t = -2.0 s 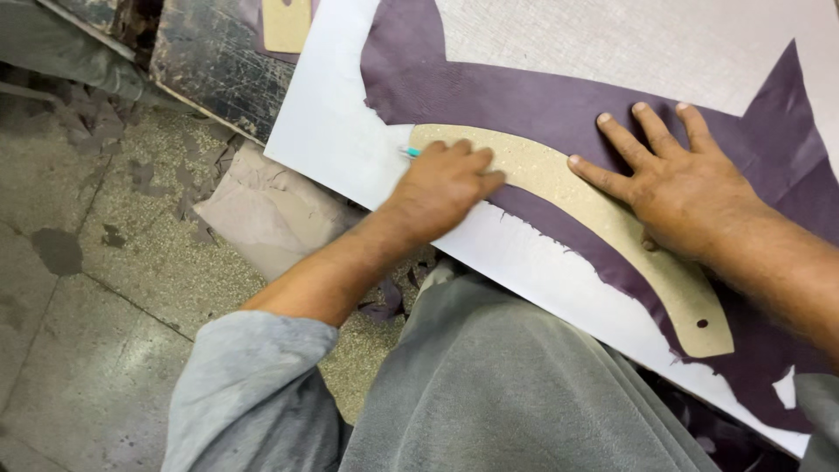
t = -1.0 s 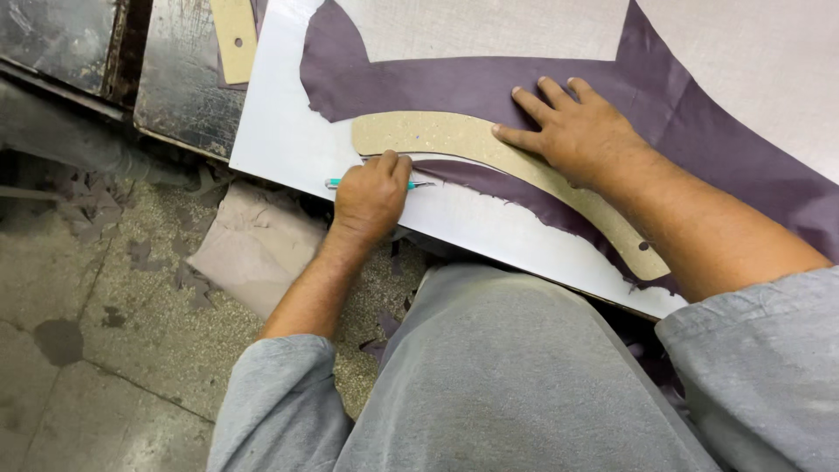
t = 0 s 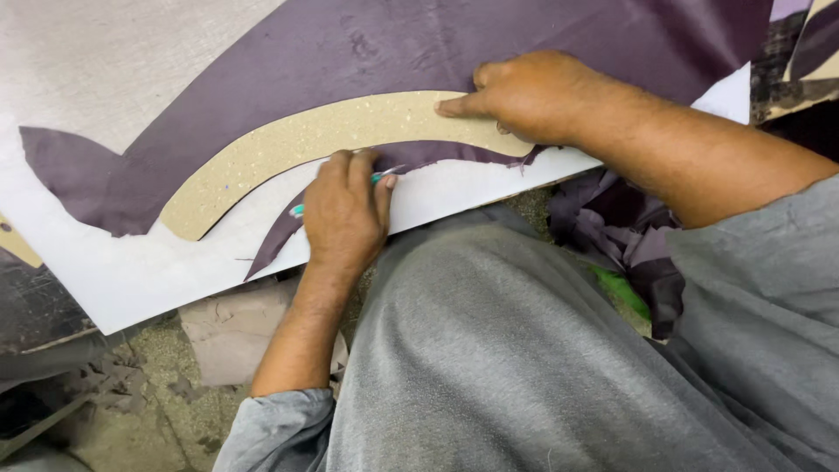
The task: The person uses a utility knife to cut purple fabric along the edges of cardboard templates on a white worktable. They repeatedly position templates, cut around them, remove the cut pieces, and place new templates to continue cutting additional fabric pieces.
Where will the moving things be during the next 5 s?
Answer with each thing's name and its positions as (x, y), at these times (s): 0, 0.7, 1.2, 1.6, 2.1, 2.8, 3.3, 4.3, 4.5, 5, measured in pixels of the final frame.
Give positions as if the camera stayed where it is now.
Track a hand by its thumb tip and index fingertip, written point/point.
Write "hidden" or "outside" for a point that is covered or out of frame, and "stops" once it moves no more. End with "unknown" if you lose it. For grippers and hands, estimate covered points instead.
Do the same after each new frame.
teal utility knife: (338, 195) (412, 173) (404, 164) (238, 207) (278, 234) (95, 217) (163, 180) (286, 113) (279, 161) outside
curved cardboard template: (334, 127) (340, 131) (339, 133) (344, 128) (335, 128) (338, 109) (366, 114) (365, 119) (355, 141) outside
thin ragged purple fabric strip: (393, 157) (363, 173) (363, 173) (391, 165) (403, 204) (189, 202) (296, 175) (507, 122) (484, 154) (508, 209)
curved purple fabric band: hidden hidden hidden hidden hidden hidden hidden (206, 169) (182, 182) outside
left hand: (389, 180)/(370, 154) (487, 184)/(501, 155) (481, 179)/(490, 159) (314, 186)/(323, 162) (346, 231)/(352, 223) (86, 214)/(73, 206) unknown
right hand: (460, 117)/(487, 111) (441, 117)/(430, 105) (447, 118)/(417, 111) (422, 108)/(475, 115) (416, 113)/(473, 105) (487, 133)/(492, 50) (492, 157)/(540, 88) (475, 123)/(516, 25) (469, 117)/(511, 16) (524, 167)/(531, 138)

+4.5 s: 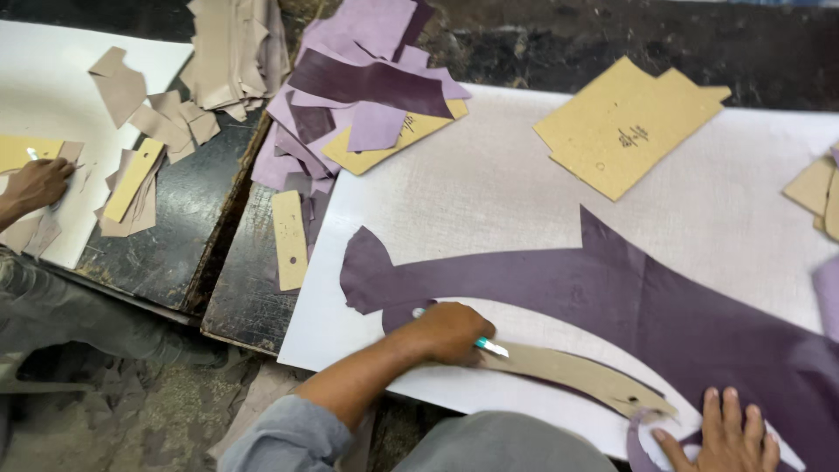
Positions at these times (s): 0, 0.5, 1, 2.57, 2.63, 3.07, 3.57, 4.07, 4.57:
teal utility knife: (482, 344) (387, 163) (436, 257) (292, 309) (281, 293) (284, 276) (247, 301) (385, 342) (393, 368)
curved cardboard template: (544, 364) (515, 184) (459, 172) stops
small rectangular cardboard template: (290, 240) (290, 240) (290, 240) (290, 240) (287, 240) (293, 239) (264, 253) (461, 313) (462, 325)
large dark purple fabric sheet: (642, 302) (642, 302) (642, 302) (590, 319) (583, 315) (567, 321) (594, 321) (576, 313) (576, 313)
thin ragged purple fabric strip: (638, 439) outside outside hidden hidden hidden hidden hidden hidden
curved purple fabric band: (406, 315) (509, 165) (468, 158) (468, 158) (468, 158) hidden hidden hidden hidden
left hand: (479, 366)/(482, 348) (466, 186)/(470, 180) (444, 253)/(449, 242) (307, 295)/(284, 286) (301, 280)/(275, 273) (312, 275)/(271, 255) (276, 299)/(247, 289) (418, 352)/(425, 316) (425, 358)/(417, 333)
right hand: (640, 403)/(705, 356) outside/(692, 455) outside (636, 418)/(686, 372) (580, 393)/(625, 341) (393, 394)/(395, 328) (579, 356)/(627, 315) (514, 370)/(532, 330) (496, 363)/(498, 337)

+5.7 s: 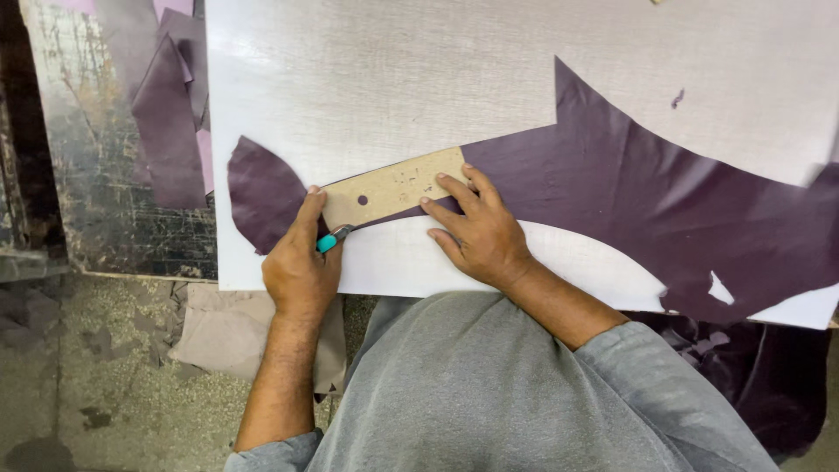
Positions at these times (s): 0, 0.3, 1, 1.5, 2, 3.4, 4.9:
teal utility knife: (328, 241) (317, 240) (304, 230) hidden hidden (455, 215) (352, 198)
small rectangular cardboard template: (395, 189) (388, 191) (392, 181) (393, 181) (392, 181) (388, 191) (402, 172)
left hand: (338, 230)/(316, 191) (332, 233)/(309, 196) (308, 237)/(298, 219) (320, 213)/(307, 193) (277, 265)/(276, 245) (456, 230)/(452, 206) (378, 191)/(375, 169)
right hand: (428, 234)/(424, 204) (423, 237)/(417, 206) (368, 277)/(343, 214) (371, 226)/(335, 208) (374, 214)/(335, 198) (401, 165)/(364, 175) (467, 192)/(499, 123)

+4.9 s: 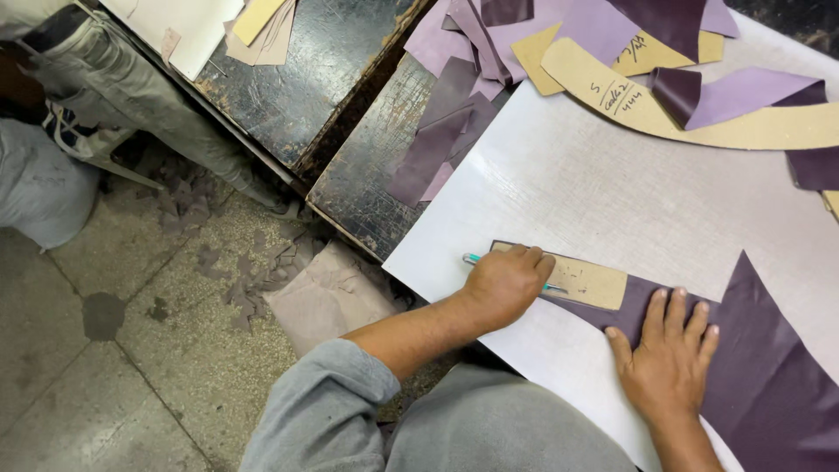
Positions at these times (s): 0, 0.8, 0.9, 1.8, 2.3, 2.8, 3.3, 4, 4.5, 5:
teal utility knife: (511, 273) (402, 144) (410, 145) (423, 165) stops
small rectangular cardboard template: (564, 277) (425, 136) (425, 137) (428, 147) stops
large dark purple fabric sheet: (767, 367) (767, 367) (767, 367) (802, 451) outside outside (823, 409) (817, 381) (827, 405) (823, 396)
small rectangular purple fabric piece: (564, 258) (440, 145) (440, 145) (439, 153) stops
left hand: (536, 279)/(544, 263) (423, 152)/(395, 110) (432, 144)/(407, 107) (608, 260)/(619, 249) (701, 328)/(693, 322) (709, 323)/(710, 314) (530, 248)/(525, 223) (573, 249)/(600, 228) (573, 252)/(582, 226) (603, 359)/(600, 291)
right hand: (604, 324)/(661, 287) (594, 324)/(645, 288) (592, 325)/(646, 289) outside outside outside (811, 405)/outside (515, 340)/(533, 278) (534, 347)/(556, 283) (786, 399)/outside

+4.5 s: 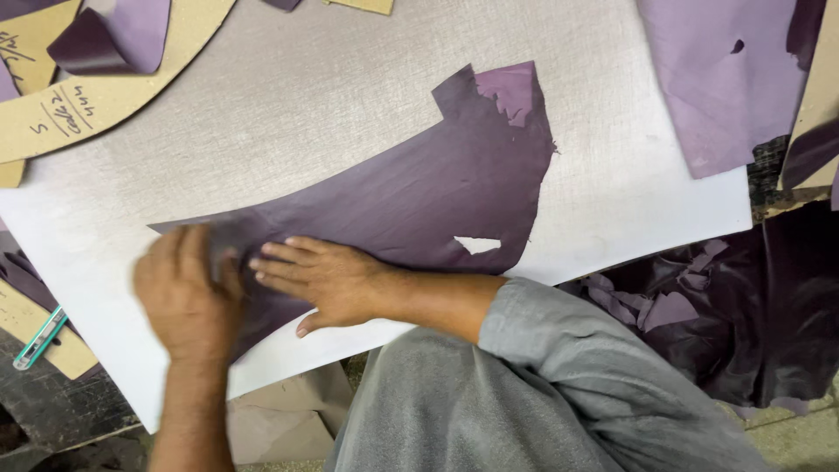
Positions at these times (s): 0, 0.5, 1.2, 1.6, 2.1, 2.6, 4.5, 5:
long rectangular cardboard template: hidden hidden hidden hidden hidden hidden (832, 40) (692, 90)
large dark purple fabric sheet: (400, 203) (380, 214) (370, 220) (373, 222) (378, 221) (390, 213) (375, 217) (375, 217)
left hand: (229, 244)/(200, 224) (367, 265)/(302, 228) (298, 230)/(236, 213) (329, 240)/(238, 217) (301, 254)/(222, 245) (297, 298)/(234, 292) unknown
right hand: (298, 335)/(262, 270) (463, 159)/(476, 73) (451, 154)/(481, 64) (437, 157)/(463, 54) (477, 217)/(503, 126) (527, 237)/(552, 173) (776, 161)/outside unknown

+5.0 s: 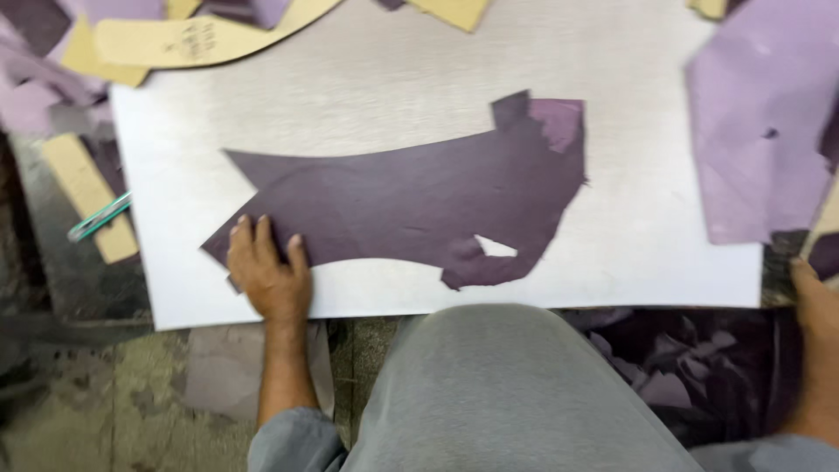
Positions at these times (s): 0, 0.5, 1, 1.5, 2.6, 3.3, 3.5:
long rectangular cardboard template: (728, 170) (596, 179) (473, 187) (357, 186) (359, 175) (367, 174) (368, 174)
left hand: (296, 232)/(258, 212) (300, 235)/(265, 217) (298, 236)/(270, 219) (287, 215)/(280, 198) (268, 211)/(271, 203) stops

